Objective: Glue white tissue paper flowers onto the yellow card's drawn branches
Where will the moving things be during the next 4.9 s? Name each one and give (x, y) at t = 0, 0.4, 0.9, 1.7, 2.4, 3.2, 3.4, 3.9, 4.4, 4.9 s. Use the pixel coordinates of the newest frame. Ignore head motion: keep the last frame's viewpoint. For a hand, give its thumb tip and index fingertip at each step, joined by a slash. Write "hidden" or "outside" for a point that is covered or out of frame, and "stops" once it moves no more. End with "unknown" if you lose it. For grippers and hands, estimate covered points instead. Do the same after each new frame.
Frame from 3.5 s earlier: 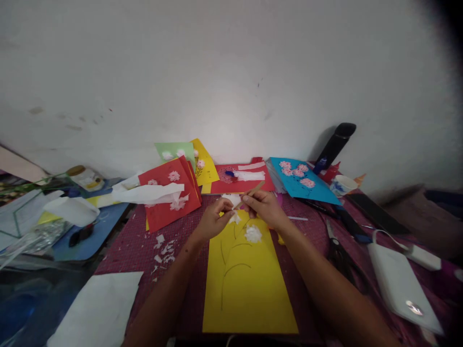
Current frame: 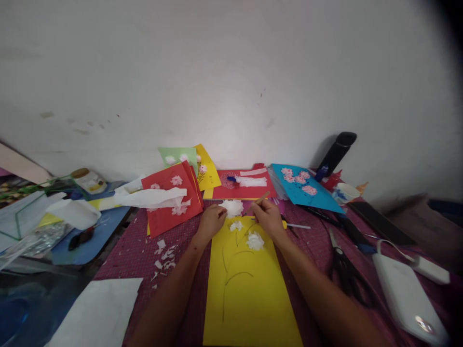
thin wooden stick: (259, 200) (246, 210) (248, 206) (250, 206) (250, 206) (259, 204) (257, 203) (252, 210) (247, 213) (246, 215)
small white tissue piece: hidden (226, 210) (230, 211) (233, 209) (234, 210) (239, 214) (239, 214) (240, 221) (238, 224) (238, 225)
left hand: (225, 214)/(228, 215) (225, 212)/(228, 216) (227, 210)/(224, 212) (232, 215)/(227, 206) (232, 212)/(227, 208) (238, 218)/(234, 212) (238, 219)/(236, 214) (237, 226)/(241, 223) (234, 227)/(239, 227) (233, 224)/(238, 224)
right hand: (252, 204)/(255, 210) (244, 210)/(242, 212) (248, 205)/(244, 210) (250, 204)/(245, 211) (249, 205)/(245, 212) (253, 202)/(253, 210) (250, 205)/(249, 207) (245, 212)/(246, 215) (244, 217)/(244, 222) (244, 219)/(243, 224)

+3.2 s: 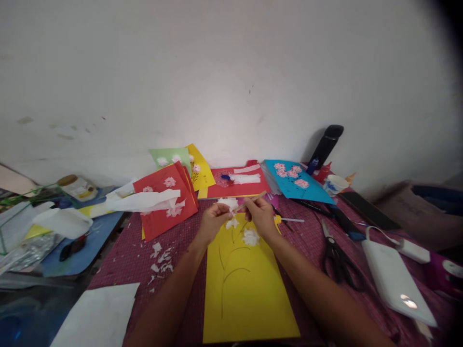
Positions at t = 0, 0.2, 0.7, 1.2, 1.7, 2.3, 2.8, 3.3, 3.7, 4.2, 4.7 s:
thin wooden stick: (252, 200) (250, 199) (246, 207) (242, 210) (240, 212) (241, 213) (244, 208) (248, 207) (250, 203) (240, 205) (241, 204)
small white tissue piece: (233, 211) (233, 212) (235, 219) (233, 222) (233, 222) (232, 223) (232, 223) hidden hidden hidden hidden
left hand: (233, 215)/(229, 210) (233, 216)/(230, 211) (232, 223)/(236, 221) (229, 225)/(234, 224) (228, 222)/(233, 222) (223, 217)/(229, 212) (218, 216)/(223, 212) (229, 215)/(225, 209) (221, 210)/(223, 214) (218, 205)/(217, 207) (217, 203)/(218, 203)
right hand: (246, 199)/(247, 207) (243, 202)/(243, 204) (240, 209)/(240, 212) (239, 214)/(238, 219) (238, 216)/(238, 221) (239, 216)/(238, 222) (240, 214)/(240, 219) (240, 208)/(244, 212) (243, 205)/(245, 209) (241, 206)/(238, 205) (242, 205)/(239, 203)

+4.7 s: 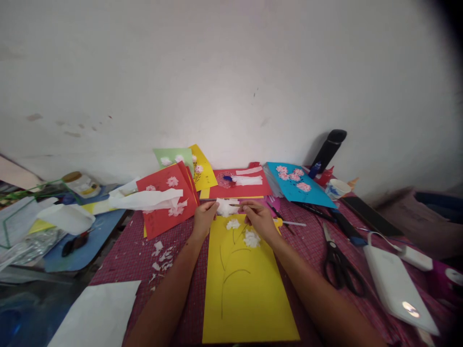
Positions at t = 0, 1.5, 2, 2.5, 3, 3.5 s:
left hand: (219, 204)/(220, 204) (222, 205)/(217, 202) (224, 208)/(224, 206) (221, 206)/(219, 206) (221, 208)/(221, 207) (230, 213)/(228, 213)

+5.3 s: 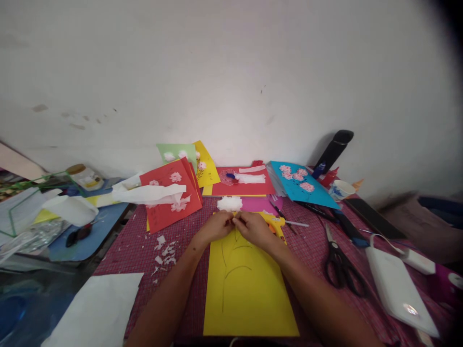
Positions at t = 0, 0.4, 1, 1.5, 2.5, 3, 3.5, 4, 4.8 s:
thin wooden stick: hidden (243, 212) (256, 205) (256, 205) (248, 206) (248, 207) (247, 208) (254, 206) (253, 206)
small white tissue piece: hidden hidden hidden hidden (227, 207) (228, 208) (229, 210) (230, 210) (239, 214)
right hand: (236, 220)/(236, 224) (240, 214)/(241, 219) (249, 204)/(251, 211) (248, 204)/(250, 212) (247, 207)/(245, 205) (246, 208)/(244, 206) (244, 209)/(242, 208) (250, 203)/(247, 208) (246, 208)/(247, 213)

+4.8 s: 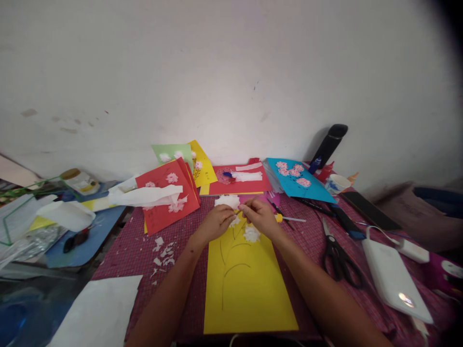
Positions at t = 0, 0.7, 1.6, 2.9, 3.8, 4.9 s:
thin wooden stick: (250, 203) (243, 209) (243, 210) (255, 201) (255, 200) (251, 204)
small white tissue piece: (236, 212) (234, 219) (233, 220) (232, 221) hidden hidden
small white tissue piece: hidden hidden hidden hidden (217, 203) (229, 208)
left hand: (236, 217)/(241, 219) (228, 220)/(239, 217) (230, 224)/(237, 220) (219, 209)/(216, 207) (221, 208)/(217, 201) (231, 209)/(225, 209)
right hand: (242, 206)/(243, 211) (238, 213)/(239, 218) (239, 215)/(239, 219) (248, 201)/(248, 207) (249, 200)/(245, 199) (246, 203)/(240, 196)

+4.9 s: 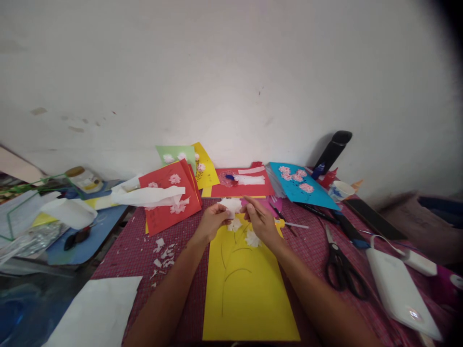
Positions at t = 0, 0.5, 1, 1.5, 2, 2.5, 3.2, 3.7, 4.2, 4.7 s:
thin wooden stick: (254, 208) (248, 212) (256, 210) (256, 207) (249, 212) (246, 215) (245, 216) (246, 215) (253, 211) (256, 208)
small white tissue piece: (231, 211) (231, 212) (232, 213) (239, 216) (239, 222) (235, 225) stops
left hand: (233, 212)/(227, 212) (231, 210)/(225, 209) (235, 217)/(232, 209) (236, 222)/(237, 219) (235, 228)/(237, 228) (230, 233)/(238, 220) (228, 230)/(237, 221) (232, 231)/(237, 222) (229, 232)/(237, 221) (222, 220)/(230, 219)
right hand: (248, 207)/(242, 199) (244, 211)/(237, 214) (249, 204)/(243, 210) (247, 210)/(246, 212) (241, 214)/(246, 222) (240, 219)/(241, 224) (240, 222)/(239, 225) (240, 222)/(239, 225) (246, 213)/(247, 218) (249, 209)/(249, 213)

